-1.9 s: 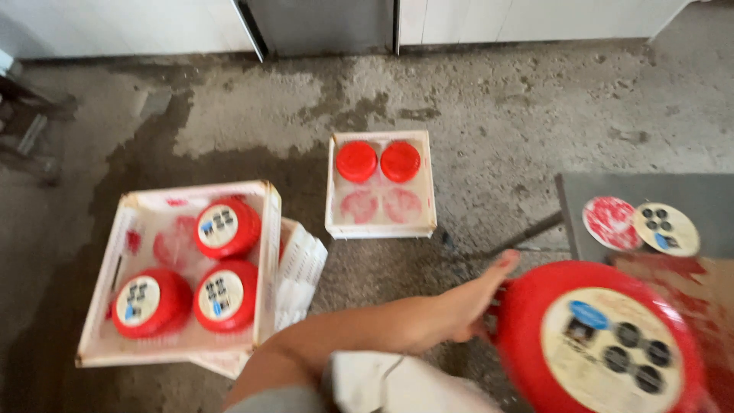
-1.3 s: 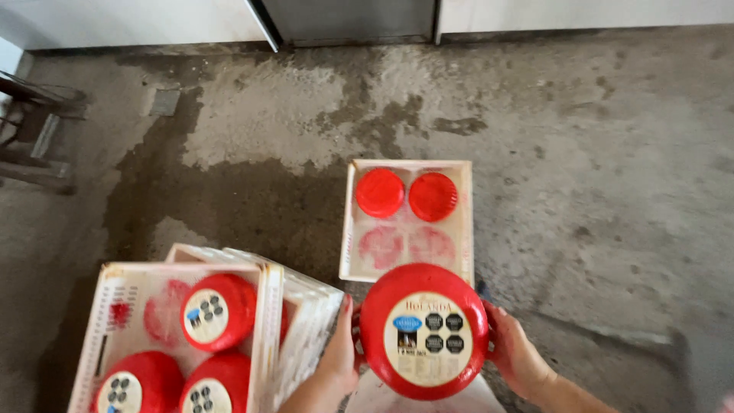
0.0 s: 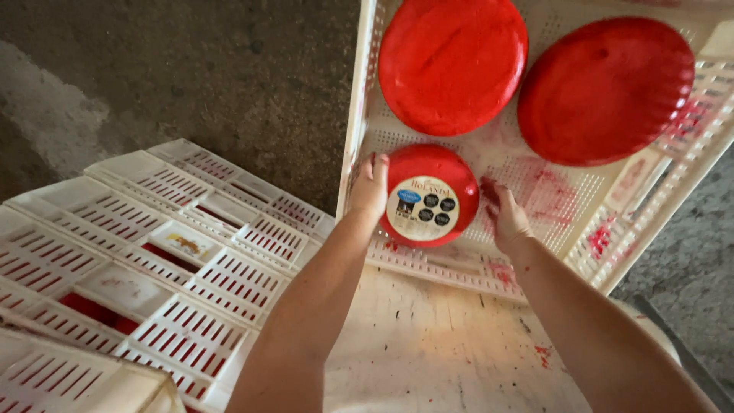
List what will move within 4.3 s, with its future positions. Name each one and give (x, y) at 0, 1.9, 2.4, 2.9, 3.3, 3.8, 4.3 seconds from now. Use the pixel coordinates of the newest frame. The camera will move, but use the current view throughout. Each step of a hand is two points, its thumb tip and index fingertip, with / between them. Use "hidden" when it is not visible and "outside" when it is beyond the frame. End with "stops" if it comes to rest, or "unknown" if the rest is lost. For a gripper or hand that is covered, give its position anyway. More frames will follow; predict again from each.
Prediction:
red-coated yellow cheese wheel without label: (606, 92) hidden outside outside outside outside outside

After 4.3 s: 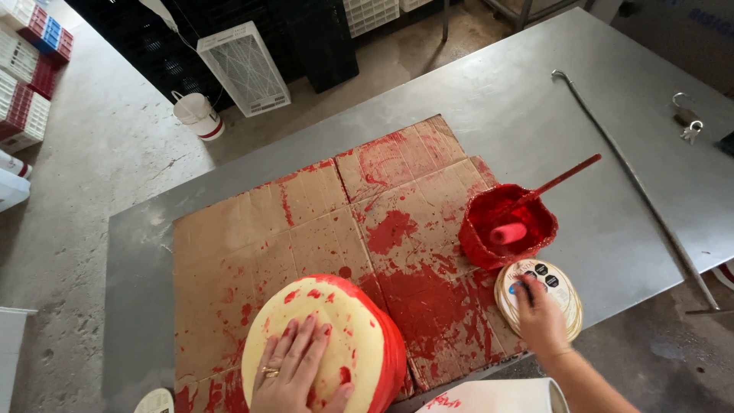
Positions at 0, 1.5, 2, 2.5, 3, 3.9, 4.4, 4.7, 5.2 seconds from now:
red-coated yellow cheese wheel without label: (318, 348) (326, 365) (326, 372) (306, 391) (316, 375) (325, 361) (317, 369) stops
small red paint roller: (508, 234) (526, 211) (519, 213) (342, 331) (367, 308) (334, 282) (351, 289) (340, 282) (309, 309)
left hand: (348, 378)/(324, 328) (352, 387)/(332, 335) (356, 386)/(332, 340) outside outside/(245, 383) outside/(258, 386) outside outside outside
right hand: (517, 289)/(519, 279) (584, 241)/(574, 232) (575, 246)/(567, 234) (427, 338)/(414, 324) (443, 334)/(435, 309) (392, 308)/(388, 293) (413, 311)/(407, 292) (399, 297)/(393, 287) (371, 329)/(372, 312)

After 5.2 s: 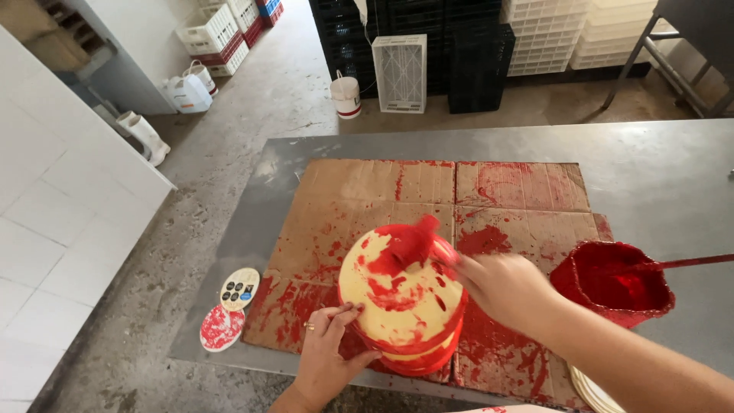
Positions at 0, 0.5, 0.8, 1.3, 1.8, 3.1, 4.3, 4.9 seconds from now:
red-coated yellow cheese wheel without label: (403, 287) (399, 288) (398, 286) (400, 289) (400, 290) (396, 290) (404, 295) (412, 299)
small red paint roller: (417, 241) (409, 218) (469, 278) (473, 288) (434, 279) (430, 252) (461, 250) (459, 256)
left hand: (380, 351)/(360, 308) (368, 357)/(365, 292) (368, 348)/(350, 272) (420, 360)/(358, 306) (408, 366)/(359, 309) (387, 357)/(338, 292) (382, 361)/(345, 293) (426, 366)/(352, 332)
right hand: (460, 279)/(464, 269) (445, 243)/(447, 242) (520, 331)/(513, 325) (530, 353)/(523, 336) (501, 340)/(483, 313) (473, 300)/(476, 286) (507, 295)/(510, 303) (510, 304)/(498, 288)

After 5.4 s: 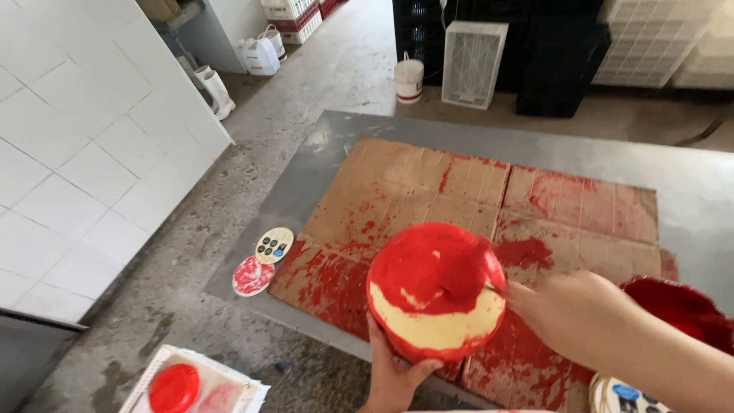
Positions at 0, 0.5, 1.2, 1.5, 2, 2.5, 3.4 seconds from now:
small red paint roller: (468, 267) (442, 291) (410, 272) (405, 291) (425, 261) (477, 253) (497, 277)
left hand: (438, 354)/(369, 310) (441, 365)/(372, 312) (441, 359)/(370, 313) (436, 361)/(373, 307) (402, 360)/(367, 305) (397, 343)/(371, 282) (398, 347)/(371, 281)
right hand: (542, 310)/(502, 279) (505, 327)/(471, 307) (483, 320)/(448, 288) (473, 328)/(436, 295) (492, 316)/(468, 284) (509, 305)/(517, 299) (530, 348)/(531, 347)

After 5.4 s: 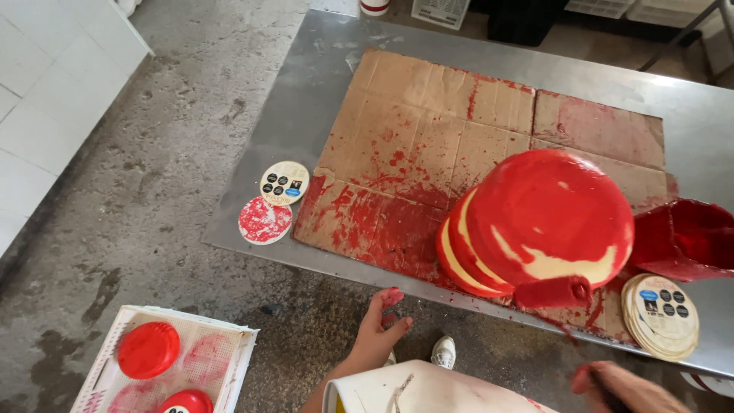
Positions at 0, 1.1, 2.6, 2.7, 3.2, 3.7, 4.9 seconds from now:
red-coated yellow cheese wheel without label: (548, 218) (548, 218) (548, 222) (549, 223) (552, 228) (551, 223) (573, 216)
small red paint roller: (552, 294) (548, 227) (562, 207) (555, 223) (531, 260) (495, 270) (602, 254)
left hand: (409, 317)/(399, 290) (421, 325)/(411, 296) (472, 282)/(480, 263) (465, 278)/(480, 263) (456, 276)/(482, 265) (447, 270)/(473, 263) (480, 279)/(486, 263)
right hand: (593, 383)/(583, 369) (592, 287)/(582, 316) (616, 273)/(608, 295) (610, 289)/(598, 313) (607, 323)/(590, 320) (577, 323)/(576, 308) (677, 266)/(669, 254)

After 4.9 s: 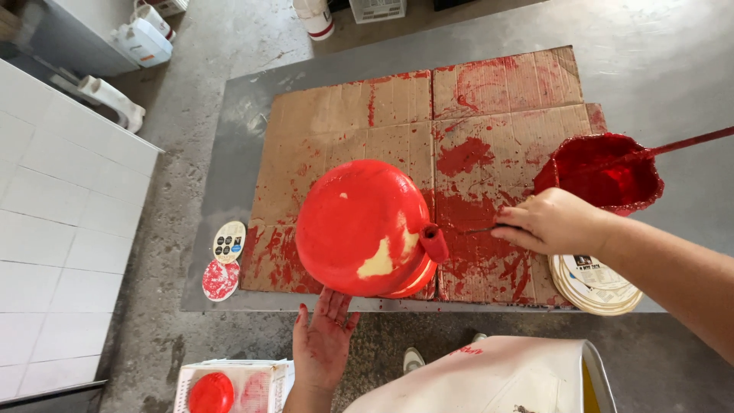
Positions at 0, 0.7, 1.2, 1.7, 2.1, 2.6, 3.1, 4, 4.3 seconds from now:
small red paint roller: (434, 243) (423, 261) (438, 209) (432, 242) (429, 253) (412, 242) (382, 289) (437, 199) (426, 249)
right hand: (499, 237)/(503, 223) (488, 300)/(499, 290) (492, 239)/(505, 233) (513, 301)/(478, 269) (533, 260)/(514, 258) (463, 226)/(465, 230) (447, 264)/(439, 257) (478, 173)/(482, 164) (457, 208)/(487, 205)

